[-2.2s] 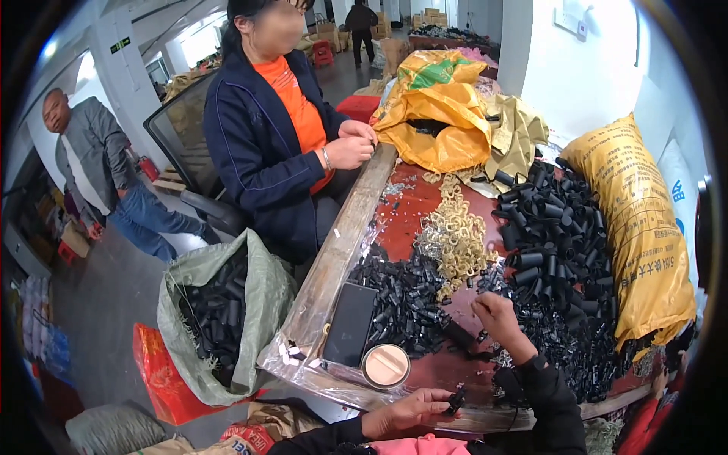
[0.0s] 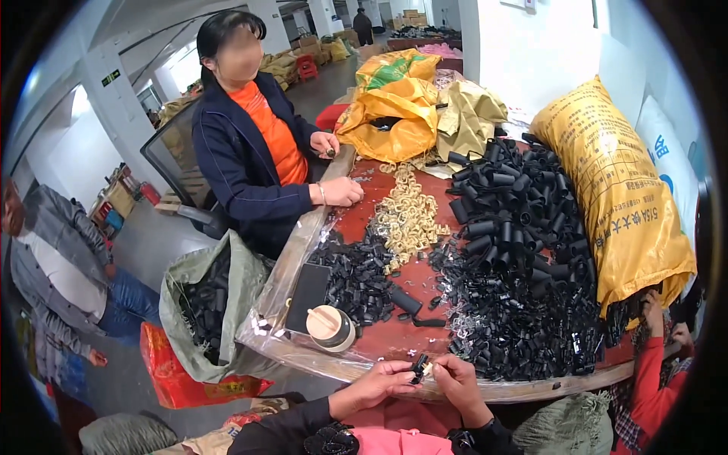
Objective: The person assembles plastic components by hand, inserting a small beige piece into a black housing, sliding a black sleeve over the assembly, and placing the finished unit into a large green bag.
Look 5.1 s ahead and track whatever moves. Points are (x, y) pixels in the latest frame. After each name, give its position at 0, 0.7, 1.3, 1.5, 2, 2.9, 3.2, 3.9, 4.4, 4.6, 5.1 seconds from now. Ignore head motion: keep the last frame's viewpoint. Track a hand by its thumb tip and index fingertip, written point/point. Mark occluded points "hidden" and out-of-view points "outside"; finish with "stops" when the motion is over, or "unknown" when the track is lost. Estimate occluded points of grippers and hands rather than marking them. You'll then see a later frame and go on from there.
black plastic housing with stem: (420, 367) (412, 375) (409, 377) (410, 375) (397, 368) (398, 367) (401, 363) (409, 372) (413, 375) (411, 377) (405, 370)
small beige plastic piece: (427, 370) (409, 378) (407, 381) (407, 378) (395, 372) (397, 372) (400, 368) (406, 378) (404, 375) stops
small black plastic button: hidden hidden hidden hidden hidden hidden (475, 332) (410, 380) hidden hidden hidden
left hand: (410, 375)/(420, 369) (401, 379)/(414, 374) (398, 379)/(411, 377) (400, 378)/(412, 377) (390, 371)/(405, 370) (391, 370)/(400, 365) (394, 365)/(402, 362) (399, 374)/(411, 368) (401, 377)/(414, 374) (400, 378)/(414, 378) (396, 369)/(407, 367)
right hand: (435, 368)/(433, 368) (418, 375)/(418, 376) (417, 376)/(420, 377) (414, 377)/(418, 376) (471, 356)/(475, 351) (474, 345)/(478, 337) (473, 342)/(476, 332) (414, 383)/(414, 372) (410, 384)/(412, 369) (410, 385)/(409, 370) (542, 282)/(554, 277)

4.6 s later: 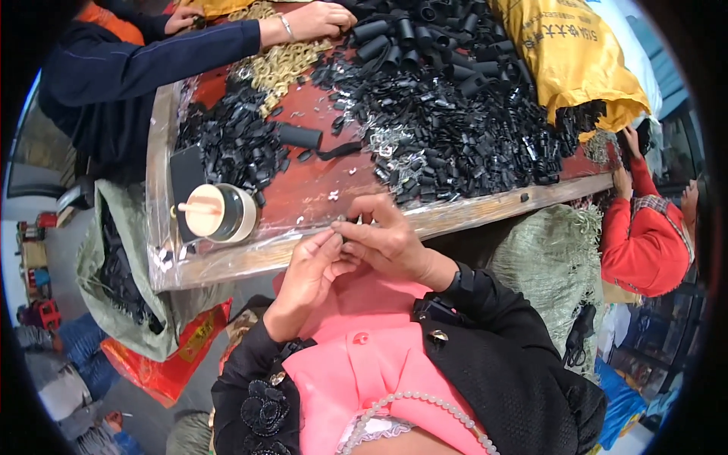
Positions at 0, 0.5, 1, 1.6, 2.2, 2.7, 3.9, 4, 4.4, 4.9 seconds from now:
black plastic housing with stem: (348, 231) (338, 223) (327, 217) (318, 232) (314, 231) hidden hidden hidden hidden hidden
small beige plastic piece: (338, 231) (334, 229) (317, 224) (317, 232) hidden hidden hidden hidden hidden hidden
black cylindrical sleeve with strap: (473, 85) (465, 75) (389, 166) (347, 226) (344, 238) (339, 230) (205, 359) (162, 366) (110, 345) (154, 344)
left hand: (336, 237)/(352, 229) (325, 227)/(338, 218) (309, 227)/(319, 209) (320, 234)/(322, 220) (330, 242)/(302, 196) (330, 240)/(296, 188) (89, 400)/(83, 375) (99, 425)/(92, 405) (101, 423)/(100, 415) (154, 408)/(154, 402)
right hand: (352, 242)/(341, 222) (469, 82)/(483, 76) (393, 171)/(382, 137) (353, 250)/(332, 216) (340, 259)/(325, 199) (348, 267)/(303, 204) (184, 317)/(160, 322) (121, 336)/(125, 351) (68, 333)/(79, 345) (130, 327)/(138, 344)

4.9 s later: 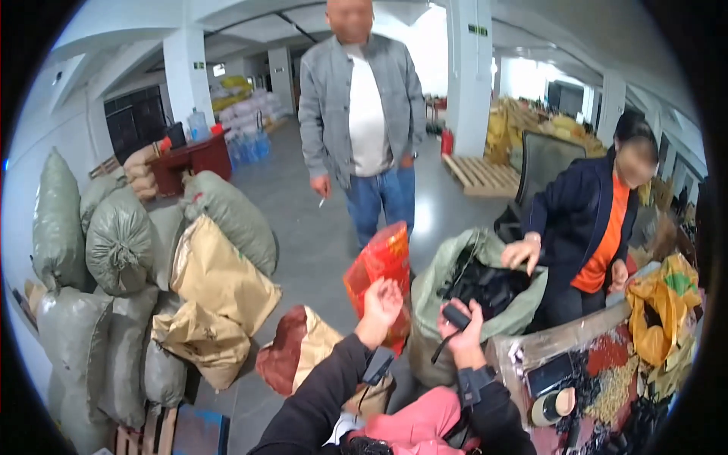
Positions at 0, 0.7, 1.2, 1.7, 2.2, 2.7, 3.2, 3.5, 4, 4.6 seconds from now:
black cylindrical sleeve with strap: (456, 316) (446, 284) (453, 254) (441, 317) (442, 303) (439, 307) (487, 400) outside hidden hidden
left hand: (381, 276)/(387, 279) (358, 250)/(368, 252) (350, 219)/(361, 220) (370, 303)/(379, 305) (378, 285)/(387, 287) (380, 286)/(388, 288) (467, 389)/(470, 393) (507, 450)/(510, 454) outside (558, 454)/outside
right hand: (475, 299)/(458, 299) (460, 266)/(443, 269) (468, 237)/(450, 240) (455, 298)/(440, 302) (458, 282)/(441, 288) (453, 286)/(435, 293) (505, 385)/(489, 383) outside unknown

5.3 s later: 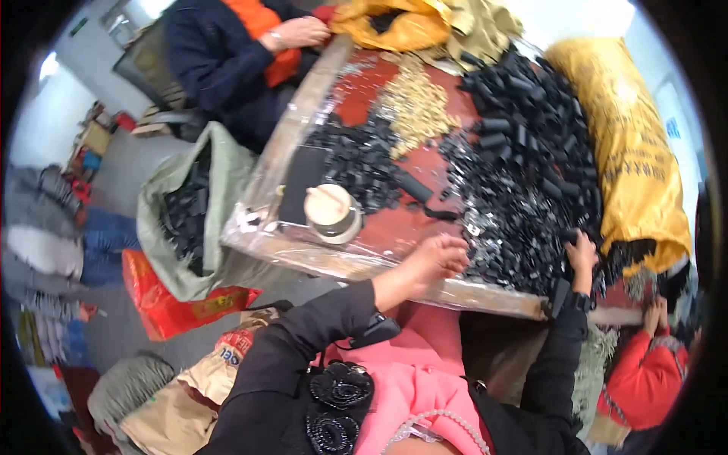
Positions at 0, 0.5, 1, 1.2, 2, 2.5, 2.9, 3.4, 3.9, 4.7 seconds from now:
black plastic housing with stem: (571, 238) (493, 220) (434, 169) (447, 156) (406, 244) (396, 240) (410, 253) (408, 239) (411, 239) (419, 230)
left hand: (464, 251)/(466, 247) (438, 236)/(448, 245) (427, 168)/(439, 162) (436, 141)/(450, 140) (405, 239)/(422, 239) (415, 250)/(417, 240) (432, 256)/(433, 251) (429, 244)/(429, 246) (432, 243)/(431, 247) (437, 247)/(436, 250)
right hand: (569, 242)/(577, 231) (495, 226)/(504, 206) (497, 161)/(482, 167) (531, 161)/(520, 179) (461, 204)/(460, 198) (452, 216)/(455, 212) (441, 246)/(437, 241) (436, 246)/(433, 244) (437, 245)/(434, 250) (444, 247)/(442, 253)

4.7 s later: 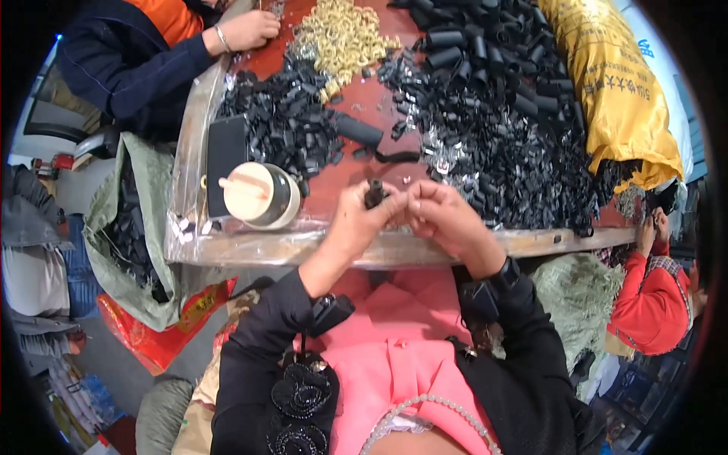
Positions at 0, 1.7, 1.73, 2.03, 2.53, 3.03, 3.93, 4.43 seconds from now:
black plastic housing with stem: (374, 193) (381, 225) (375, 219) (351, 203) (364, 222) (380, 228) (395, 240) (395, 203)
left hand: (401, 210)/(401, 212) (403, 225)/(395, 224) (400, 222)/(395, 224) (375, 199)/(375, 200) (384, 212)/(387, 216) (378, 210)/(395, 212) (381, 243)/(395, 240) (382, 209)/(398, 206)
right hand: (410, 210)/(409, 217) (423, 212)/(426, 213) (425, 211)/(429, 210) (427, 189)/(428, 179) (401, 226)/(402, 218) (403, 228)/(404, 224) (399, 255)/(404, 252) (403, 214)/(407, 210)

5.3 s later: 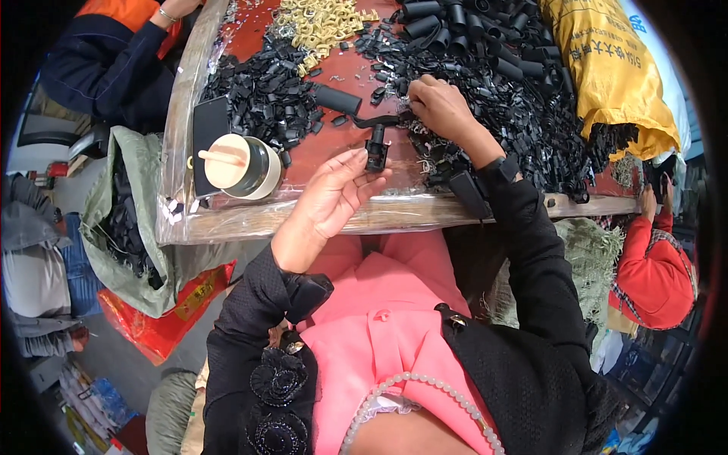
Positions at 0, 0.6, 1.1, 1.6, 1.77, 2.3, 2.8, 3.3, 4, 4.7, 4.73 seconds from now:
black plastic housing with stem: (375, 150) (372, 141) (362, 131) (360, 130) (359, 129) (370, 142) (357, 155) (355, 162) (372, 169) (379, 175) (381, 175)
small silver metal clip: hidden (401, 118) (390, 112) (389, 126) (389, 131) (388, 149) (379, 164) (379, 174) (386, 175) hidden hidden
left hand: (359, 155)/(378, 154) (356, 147)/(372, 141) (345, 139)/(365, 133) unknown
right hand: (415, 107)/(417, 98) (406, 122)/(405, 115) (397, 112)/(392, 104) (541, 69)/(487, 1) (439, 101)/(414, 81) (393, 150)/(392, 149) (386, 165)/(387, 164) (384, 168)/(388, 169) (395, 174)/(393, 175) (393, 185)/(396, 180) (394, 186)/(397, 182)

